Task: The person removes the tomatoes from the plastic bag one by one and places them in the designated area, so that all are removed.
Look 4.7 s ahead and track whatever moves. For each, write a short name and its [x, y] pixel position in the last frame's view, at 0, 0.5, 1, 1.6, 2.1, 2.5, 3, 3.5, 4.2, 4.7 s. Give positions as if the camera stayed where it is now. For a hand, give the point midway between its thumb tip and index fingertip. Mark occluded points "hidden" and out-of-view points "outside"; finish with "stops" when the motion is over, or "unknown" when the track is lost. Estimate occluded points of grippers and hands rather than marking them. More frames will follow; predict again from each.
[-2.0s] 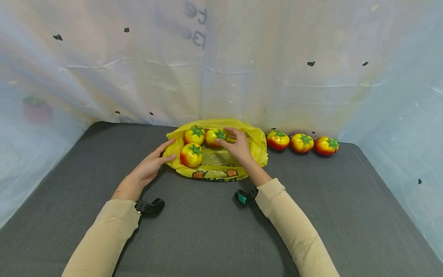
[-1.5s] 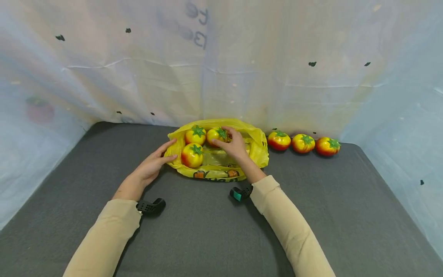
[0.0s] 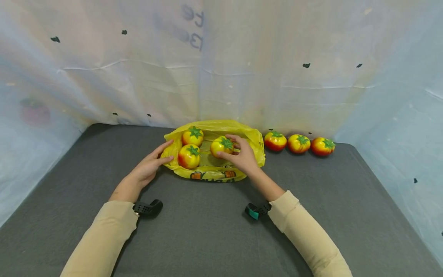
yellow-red tomato: [221, 148] [225, 150] [231, 151] [241, 147] [252, 142] [263, 141] [274, 145] [278, 150] [277, 159] [277, 159]
right hand: [218, 145] [222, 148] [227, 148] [239, 144] [250, 140] [261, 138] [273, 142] [277, 147] [275, 156] [277, 155]

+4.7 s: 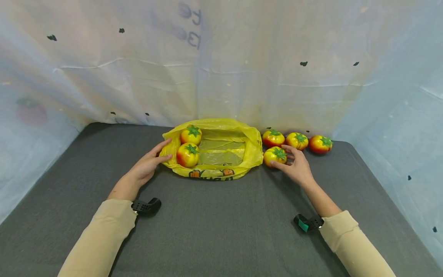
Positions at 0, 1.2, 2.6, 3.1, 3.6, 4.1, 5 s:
right hand: [275, 153] [275, 139] [238, 141] [221, 143] [203, 146] [193, 148] [186, 151]

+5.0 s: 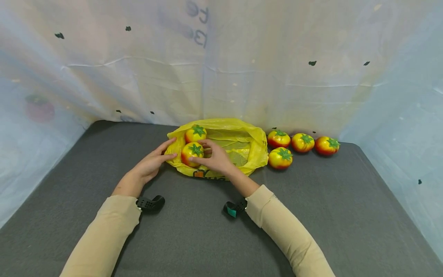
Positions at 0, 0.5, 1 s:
yellow-red tomato: [192, 155] [200, 154] [213, 151]
right hand: [190, 150] [198, 149] [211, 148]

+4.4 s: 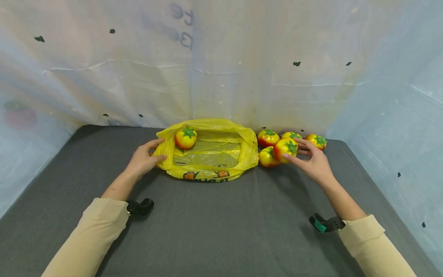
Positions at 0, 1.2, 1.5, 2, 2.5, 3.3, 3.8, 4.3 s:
yellow-red tomato: [286, 150] [295, 159] stops
right hand: [288, 146] [296, 154] [295, 155] [296, 152] [297, 142] [268, 135] [248, 135] [232, 133]

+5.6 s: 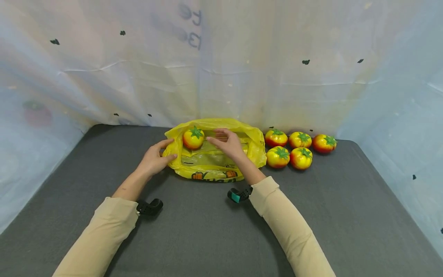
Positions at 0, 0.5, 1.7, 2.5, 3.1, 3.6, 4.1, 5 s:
yellow-red tomato: [193, 138] [193, 138] [192, 141] [201, 148] [213, 150] [221, 152] [227, 154] [243, 153]
right hand: [208, 135] [201, 136] [191, 137] [200, 145] [212, 148] [220, 151] [227, 152] unknown

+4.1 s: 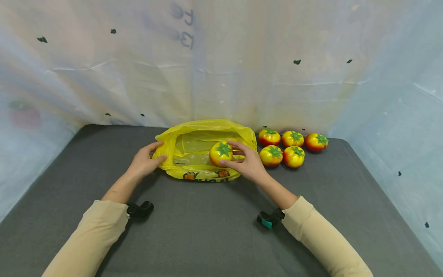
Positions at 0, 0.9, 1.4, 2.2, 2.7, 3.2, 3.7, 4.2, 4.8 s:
yellow-red tomato: [221, 154] [237, 152] [246, 151] [266, 145] [277, 142] [291, 141] [301, 142] [309, 145] [316, 149]

